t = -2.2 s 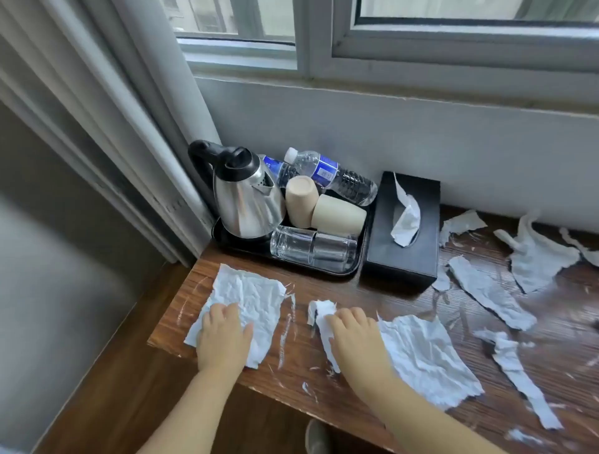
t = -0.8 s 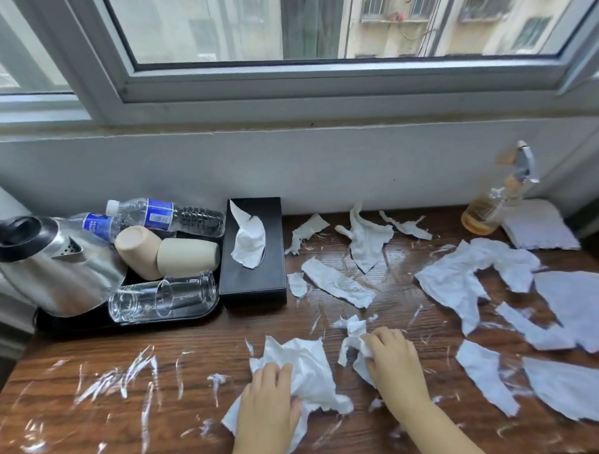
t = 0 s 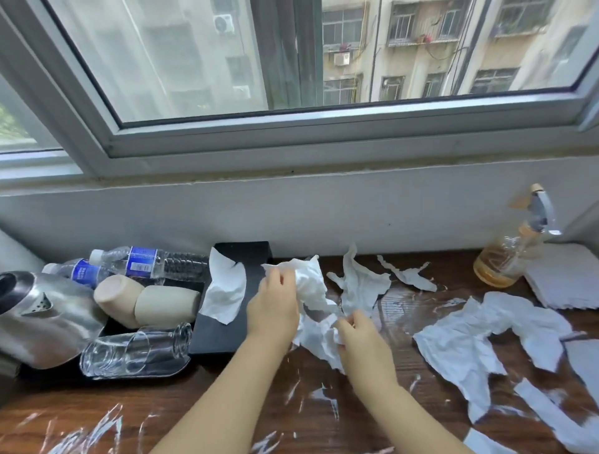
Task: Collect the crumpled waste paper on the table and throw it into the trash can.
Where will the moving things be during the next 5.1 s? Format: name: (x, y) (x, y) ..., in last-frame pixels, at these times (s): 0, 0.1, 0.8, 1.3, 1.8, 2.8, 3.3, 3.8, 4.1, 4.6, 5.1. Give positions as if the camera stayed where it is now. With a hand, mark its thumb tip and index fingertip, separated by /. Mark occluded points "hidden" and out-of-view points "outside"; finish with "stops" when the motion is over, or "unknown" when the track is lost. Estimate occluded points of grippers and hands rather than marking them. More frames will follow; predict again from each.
crumpled white tissue bunch: (304, 286) (308, 280) (303, 270) (299, 320) (310, 305) outside hidden hidden hidden outside outside
left hand: (286, 290)/(286, 268) (287, 288)/(292, 256) (288, 265)/(290, 259) (297, 384)/(300, 347) (296, 304)/(300, 296) outside unknown
right hand: (345, 368)/(343, 349) (337, 381)/(336, 356) (377, 324)/(369, 310) (348, 302)/(355, 277) (365, 288)/(360, 289) outside unknown

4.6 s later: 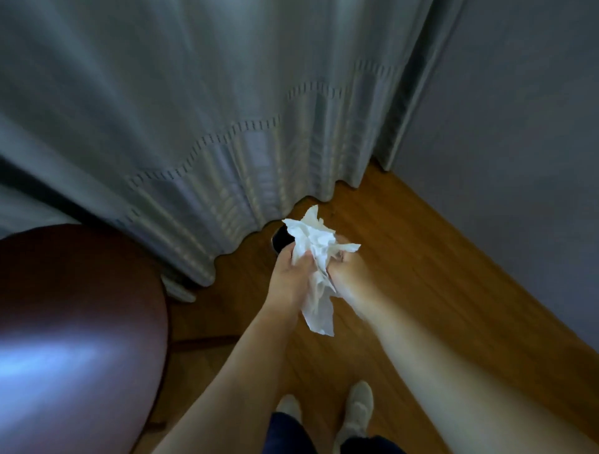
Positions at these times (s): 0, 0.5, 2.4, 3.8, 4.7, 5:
crumpled white tissue bunch: (316, 255) (303, 241) (298, 268) stops
left hand: (310, 251)/(312, 241) (303, 246)/(304, 243) outside outside outside outside
right hand: (328, 255)/(318, 255) (313, 244)/(311, 248) outside outside outside outside

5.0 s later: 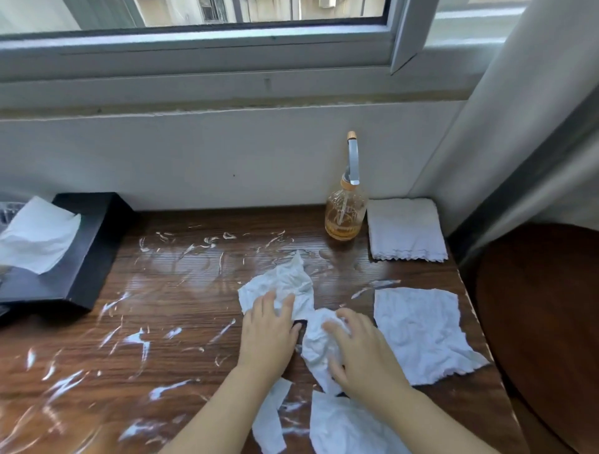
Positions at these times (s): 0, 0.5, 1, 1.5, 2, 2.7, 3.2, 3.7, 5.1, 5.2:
crumpled white tissue bunch: (284, 288) (278, 302) (269, 393) (301, 405) (387, 365) outside outside outside outside outside
left hand: (298, 335)/(288, 302) (246, 327)/(263, 302) (307, 430)/(277, 405) (321, 427)/(307, 397) (352, 363)/(365, 351) outside outside outside outside outside
right hand: (332, 356)/(326, 333) (347, 347)/(333, 325) (416, 349)/(415, 318) (416, 359)/(408, 328) (412, 357)/(403, 353) outside/(598, 316) outside outside outside outside

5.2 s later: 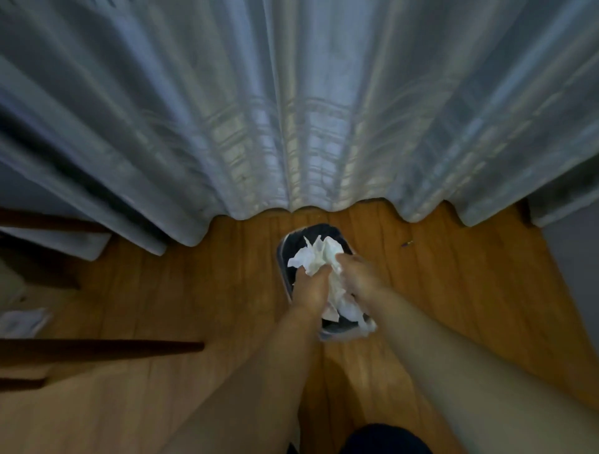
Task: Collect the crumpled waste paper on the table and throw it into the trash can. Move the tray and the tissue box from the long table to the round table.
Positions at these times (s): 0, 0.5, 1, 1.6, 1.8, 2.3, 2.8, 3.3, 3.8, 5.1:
crumpled white tissue bunch: (328, 271) (324, 279) (305, 274) (305, 274) (305, 274) hidden hidden hidden hidden hidden
left hand: (329, 269)/(334, 275) (322, 265)/(319, 274) outside/(221, 431) unknown
right hand: (337, 259)/(329, 269) (326, 262)/(326, 274) (382, 398)/(379, 398) unknown

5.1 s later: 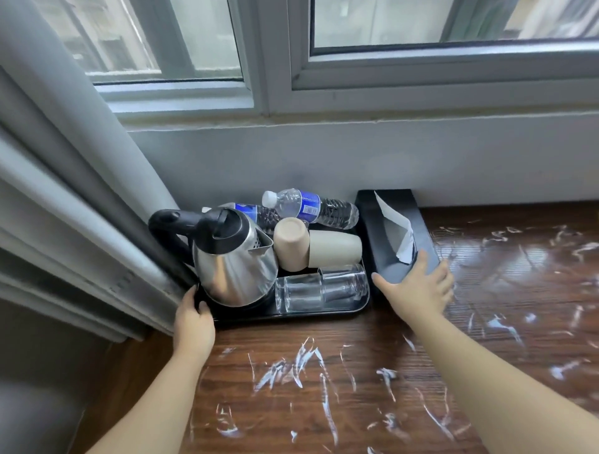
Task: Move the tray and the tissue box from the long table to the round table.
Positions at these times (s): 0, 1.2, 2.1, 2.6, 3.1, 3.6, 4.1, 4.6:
black tray with kettle, cups and bottles: (284, 267) (281, 266) (283, 272) (277, 274) (276, 278) (293, 280) (412, 302) outside
black tissue box: (398, 239) (415, 244) stops
left hand: (199, 300)/(194, 285) (188, 278)/(193, 272) (197, 273)/(206, 264) (188, 276)/(194, 271) (176, 273)/(190, 271) (179, 265)/(197, 263) (301, 257)/(312, 261) (537, 297)/(545, 314)
right hand: (373, 273)/(426, 251) (368, 242)/(364, 236) (358, 250)/(359, 236) (350, 241)/(348, 238) (354, 244)/(349, 249) (394, 254)/(388, 256) (564, 305)/(537, 308) outside

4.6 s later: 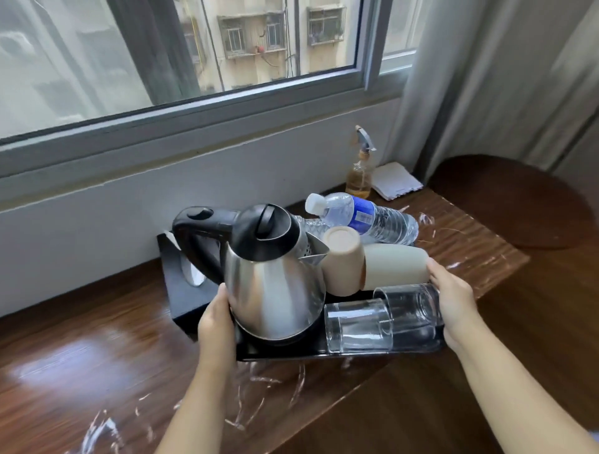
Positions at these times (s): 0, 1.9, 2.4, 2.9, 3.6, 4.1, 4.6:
black tray with kettle, cups and bottles: (329, 295) outside (563, 151) (547, 152) (532, 154) (525, 156) (528, 161)
right hand: (425, 261)/(418, 264) outside (575, 141)/(565, 141) (541, 148)/(535, 151) (529, 154)/(520, 156) (526, 150)/(519, 152) (536, 155)/(530, 158)

